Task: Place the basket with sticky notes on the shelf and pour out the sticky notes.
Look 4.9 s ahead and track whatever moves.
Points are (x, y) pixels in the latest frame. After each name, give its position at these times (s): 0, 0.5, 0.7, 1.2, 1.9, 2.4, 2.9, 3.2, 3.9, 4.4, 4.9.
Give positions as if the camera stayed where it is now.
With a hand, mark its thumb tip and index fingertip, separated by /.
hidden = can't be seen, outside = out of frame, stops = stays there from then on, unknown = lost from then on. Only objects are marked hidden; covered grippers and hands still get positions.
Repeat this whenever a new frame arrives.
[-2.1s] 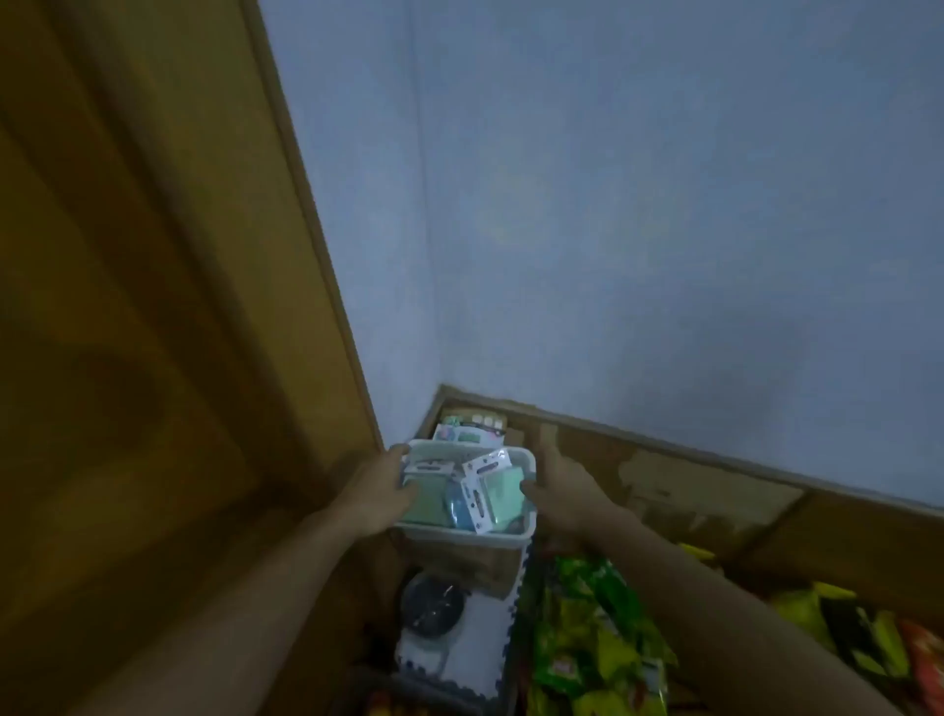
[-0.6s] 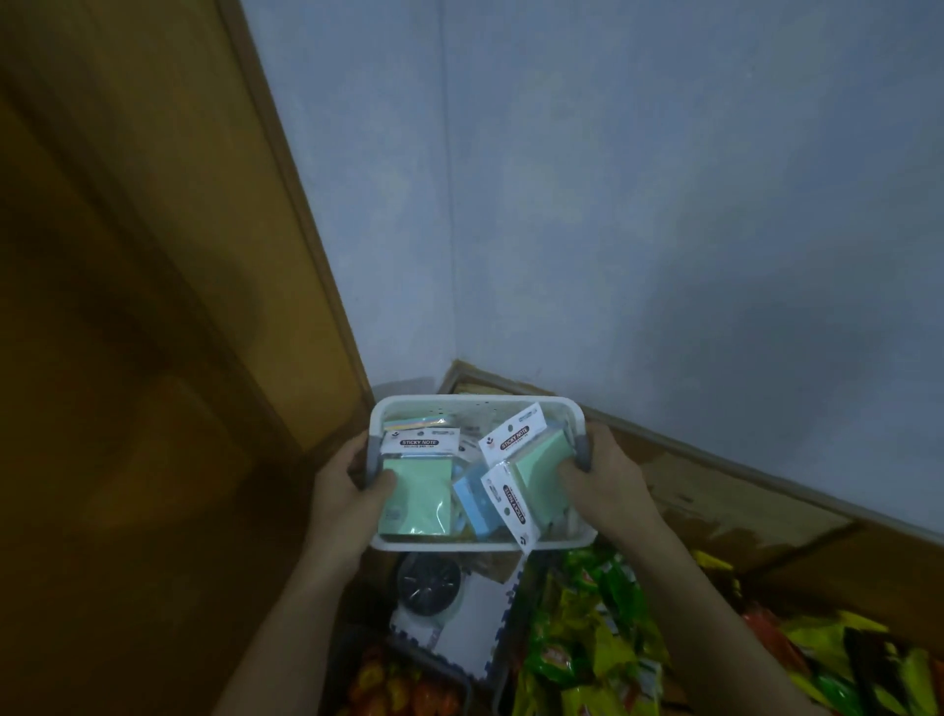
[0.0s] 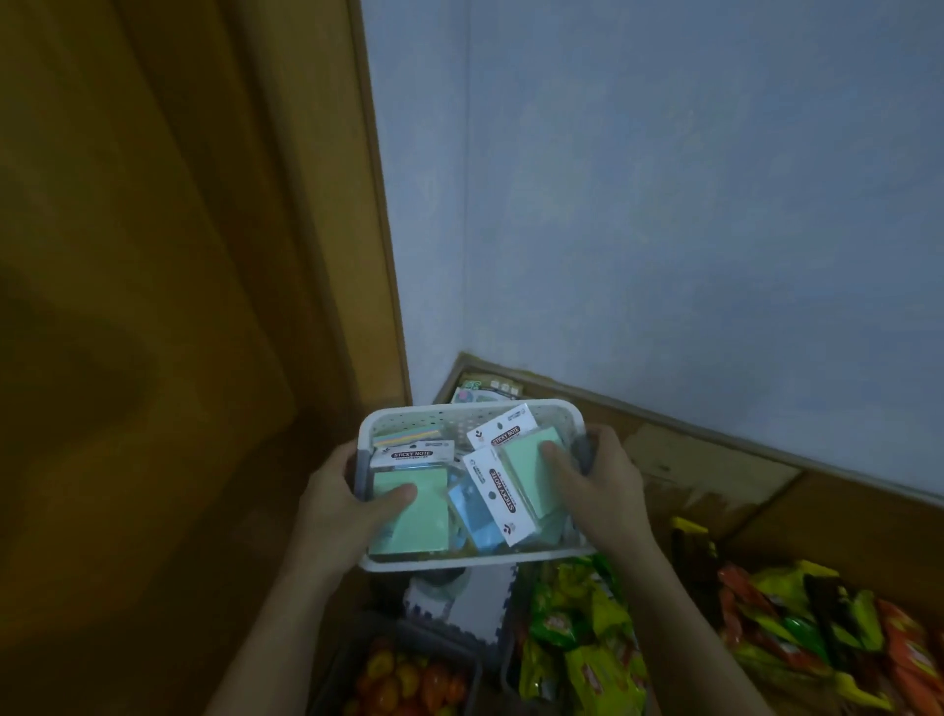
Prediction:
white perforated plastic basket: (475, 484) (516, 662) outside outside hidden hidden hidden hidden hidden hidden hidden
left hand: (411, 496)/(388, 450) (441, 663)/(403, 580) outside/(522, 653) outside unknown
right hand: (548, 443)/(570, 432) (627, 625)/(643, 613) outside outside unknown

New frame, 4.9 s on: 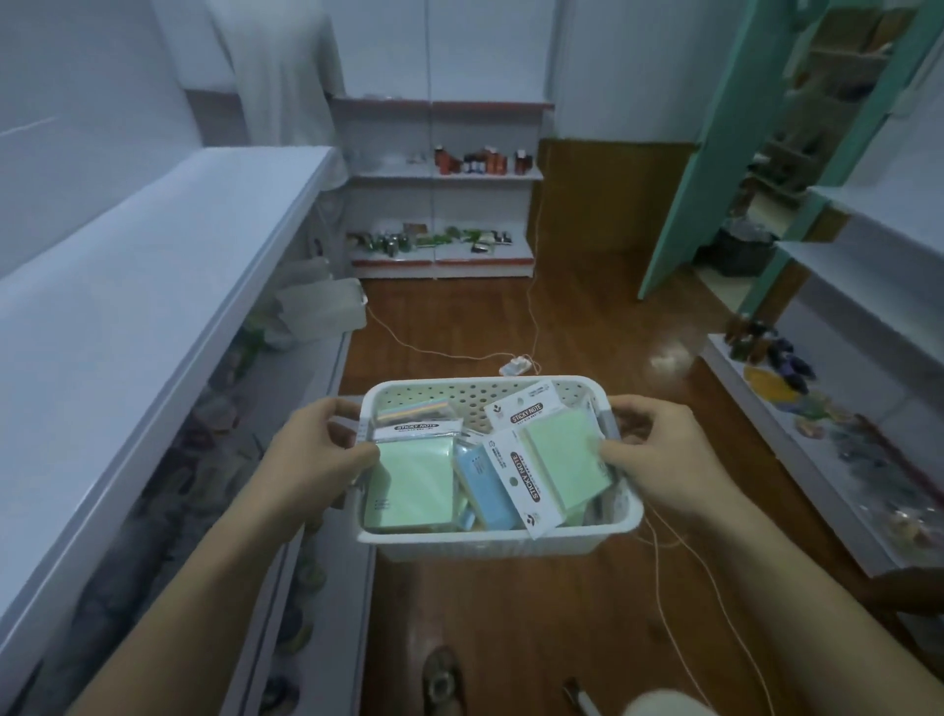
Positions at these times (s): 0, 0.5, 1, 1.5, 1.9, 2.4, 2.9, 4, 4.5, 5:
white perforated plastic basket: (493, 468) (423, 260) (309, 180) (178, 188) (94, 175) (81, 178) (90, 181) (78, 170) (62, 136) (43, 108)
left hand: (372, 447)/(374, 422) (343, 251)/(338, 241) (226, 184)/(217, 171) (91, 205)/(76, 194) (7, 192)/outside (14, 210)/outside (60, 232)/(31, 189) (51, 216)/(37, 186) (50, 218)/(54, 175) (30, 194)/(33, 161)
right hand: (595, 449)/(583, 413) (492, 243)/(481, 222) (357, 156)/(344, 135) (215, 156)/(200, 145) (139, 152)/(114, 136) (118, 156)/(90, 130) (130, 171)/(121, 149) (126, 158)/(107, 142) (118, 141)/(123, 113) (112, 122)/(121, 93)

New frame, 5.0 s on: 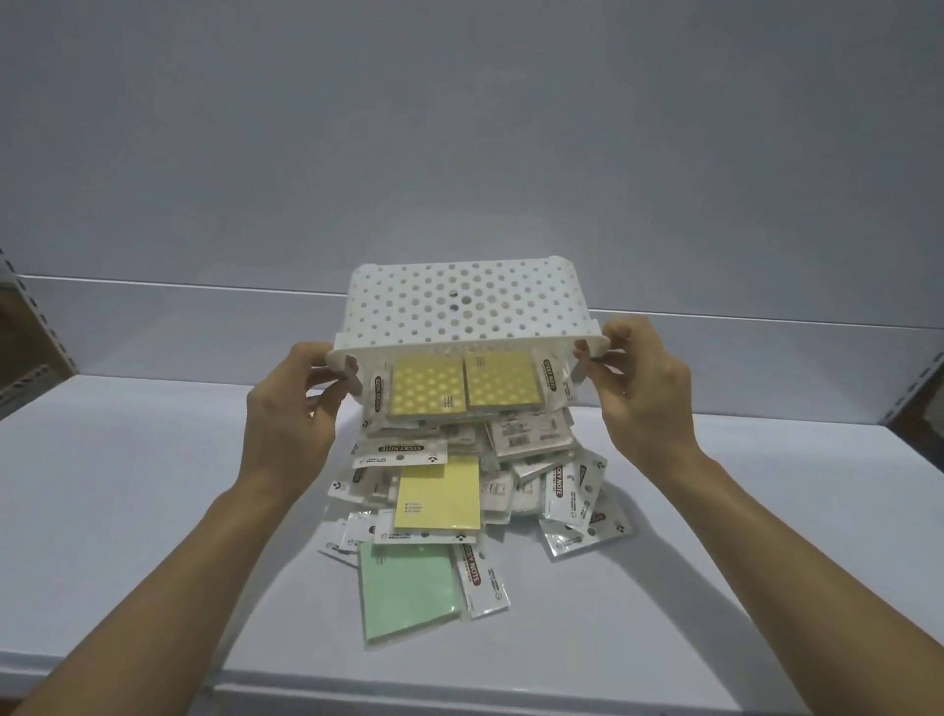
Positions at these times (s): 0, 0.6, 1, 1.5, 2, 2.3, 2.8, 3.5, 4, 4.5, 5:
white perforated plastic basket: (465, 317) (404, 317) (257, 360) (178, 387) (178, 392) (177, 394) (161, 398) (123, 412) (118, 420) (84, 400) (84, 400)
left hand: (341, 382)/(341, 364) (267, 356)/(240, 307) (11, 398)/outside outside outside outside outside outside outside (73, 383)/(90, 335) (348, 408)/(364, 357)
right hand: (589, 357)/(604, 341) (532, 309)/(546, 277) (322, 342)/(308, 268) (177, 365)/(189, 322) (163, 369)/(188, 334) (168, 365)/(190, 334) (150, 368)/(150, 334) (100, 330)/(81, 327) (88, 340)/(78, 325) (180, 366)/(182, 324) (460, 420)/(475, 377)

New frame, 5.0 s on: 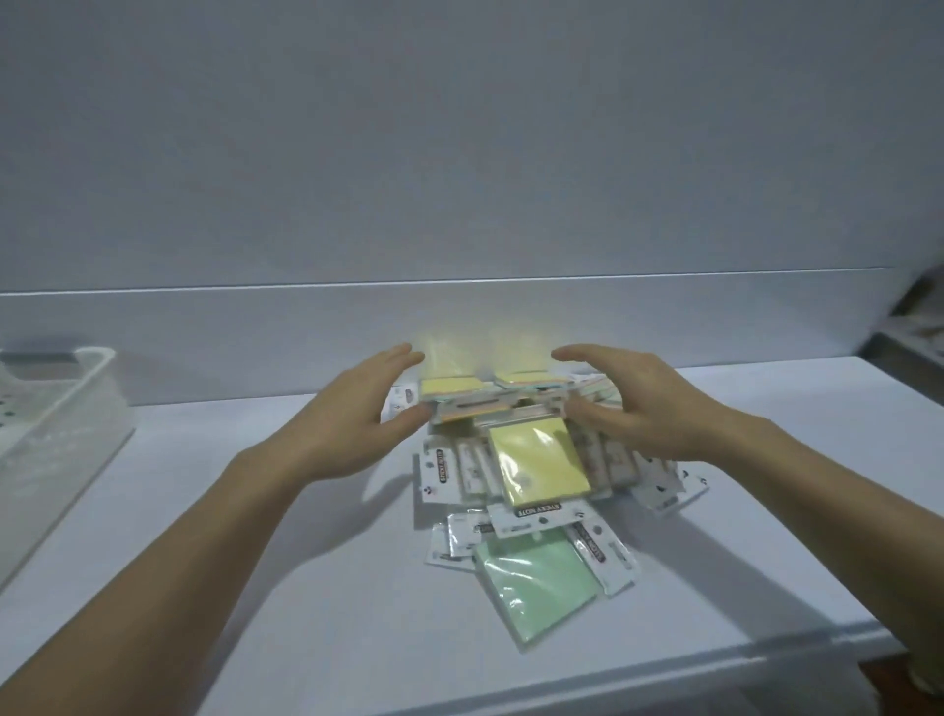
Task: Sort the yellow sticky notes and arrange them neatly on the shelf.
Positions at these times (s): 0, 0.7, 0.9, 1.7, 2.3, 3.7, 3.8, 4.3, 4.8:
yellow sticky note pack: (537, 469) (541, 468) (541, 468) (577, 386) (622, 332) (822, 360) (824, 360) (807, 370) (827, 367)
yellow sticky note pack: (447, 387) (447, 387) (442, 395) (444, 380) (504, 378) (779, 367) (778, 371) (800, 386) (790, 390)
left hand: (429, 405)/(424, 348) (426, 416)/(457, 373) (435, 425)/(450, 384) (440, 354)/(435, 352) (514, 379)/(512, 365) (789, 386)/(793, 359) (788, 391)/(792, 366) (807, 409)/(809, 373) (792, 395)/(768, 375)
right hand: (562, 401)/(552, 355) (544, 440)/(528, 408) (547, 482)/(520, 410) (581, 367)/(586, 351) (616, 346)/(647, 296) (854, 358)/(848, 349) (855, 358)/(853, 350) (849, 351)/(842, 353) (861, 371)/(846, 358)

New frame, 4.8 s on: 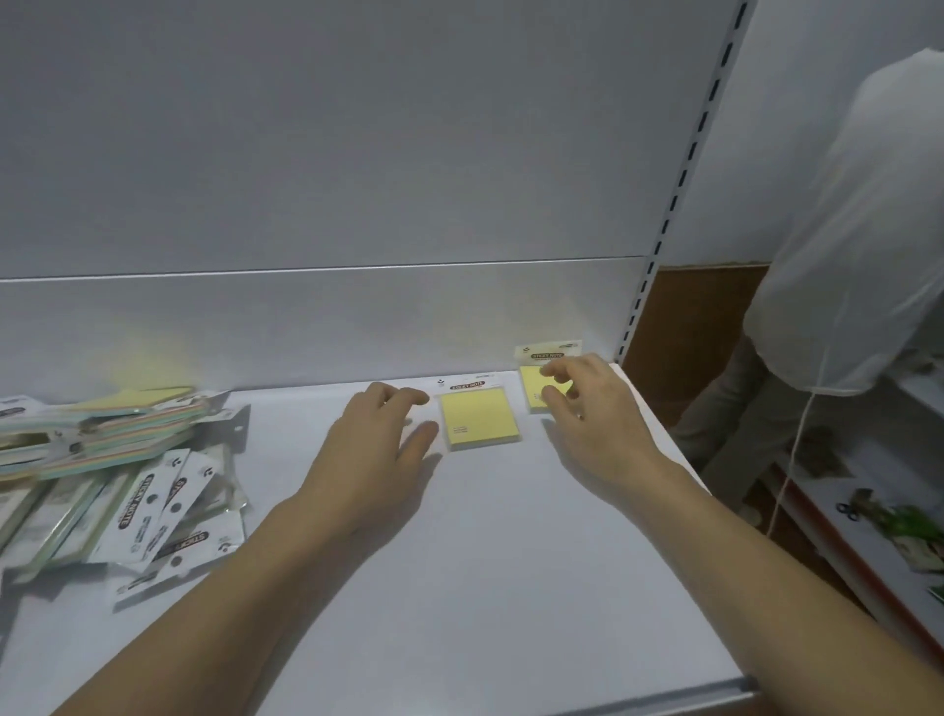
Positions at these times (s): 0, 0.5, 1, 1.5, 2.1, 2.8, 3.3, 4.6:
yellow sticky note pack: (133, 399) (133, 399) (133, 399) (114, 393) (133, 356) (428, 390) (453, 406) (453, 406)
left hand: (431, 424)/(427, 396) (86, 435)/(109, 396) outside outside/(28, 378) (8, 423)/(45, 395) (124, 418)/(158, 397) (102, 413)/(141, 395) (77, 457)/(126, 388)
right hand: (550, 389)/(539, 373) (313, 413)/(307, 391) (112, 378)/(118, 362) (112, 397)/(116, 386) (135, 363)/(133, 347) (437, 417)/(424, 394) (313, 392)/(316, 374) (201, 409)/(193, 397)

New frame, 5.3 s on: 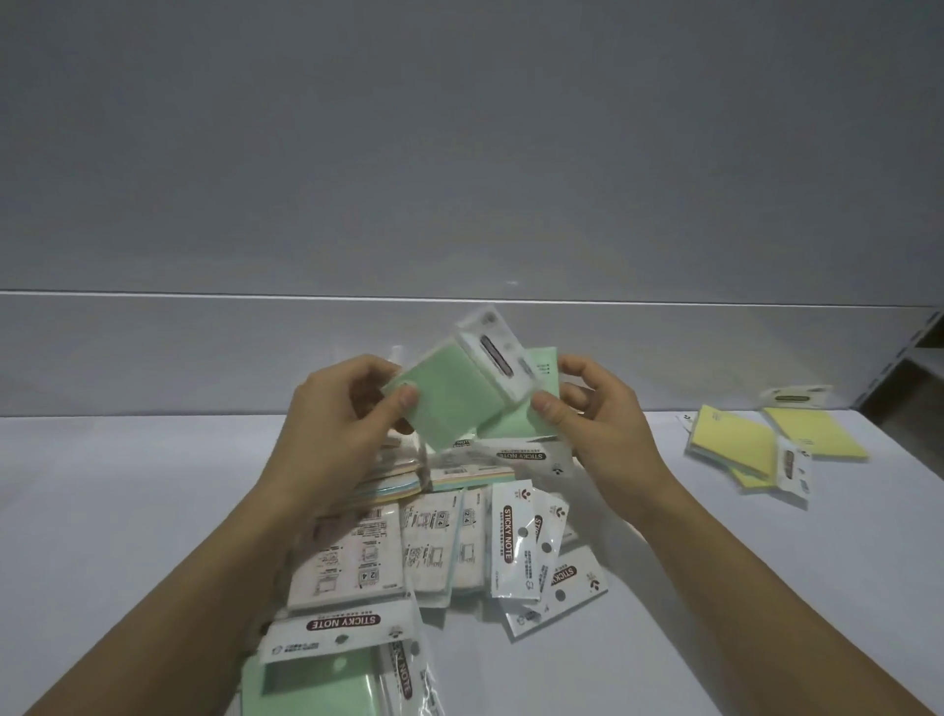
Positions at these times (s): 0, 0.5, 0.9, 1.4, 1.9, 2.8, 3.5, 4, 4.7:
green sticky note pack: (462, 381) (323, 324) (72, 416) (40, 436) (25, 447) stops
green sticky note pack: (527, 409) (494, 402) (309, 400) (147, 442) stops
yellow sticky note pack: hidden hidden hidden hidden hidden (368, 487) (376, 469) (399, 425) (423, 410)
yellow sticky note pack: hidden hidden hidden hidden hidden (340, 427) (340, 427) (329, 438) (279, 422)
left hand: (411, 392)/(413, 388) (290, 377)/(295, 360) (25, 478)/(39, 467) outside (26, 430)/(26, 420) (303, 447)/(326, 422) (282, 421)/(317, 393) (308, 448)/(330, 433) (233, 396)/(258, 402)
right hand: (535, 396)/(538, 367) (518, 408)/(520, 365) (344, 382)/(339, 363) (187, 416)/(200, 419) (218, 405)/(233, 389) (410, 446)/(393, 430) (408, 464)/(398, 448) (436, 410)/(434, 405) (461, 402)/(460, 399)

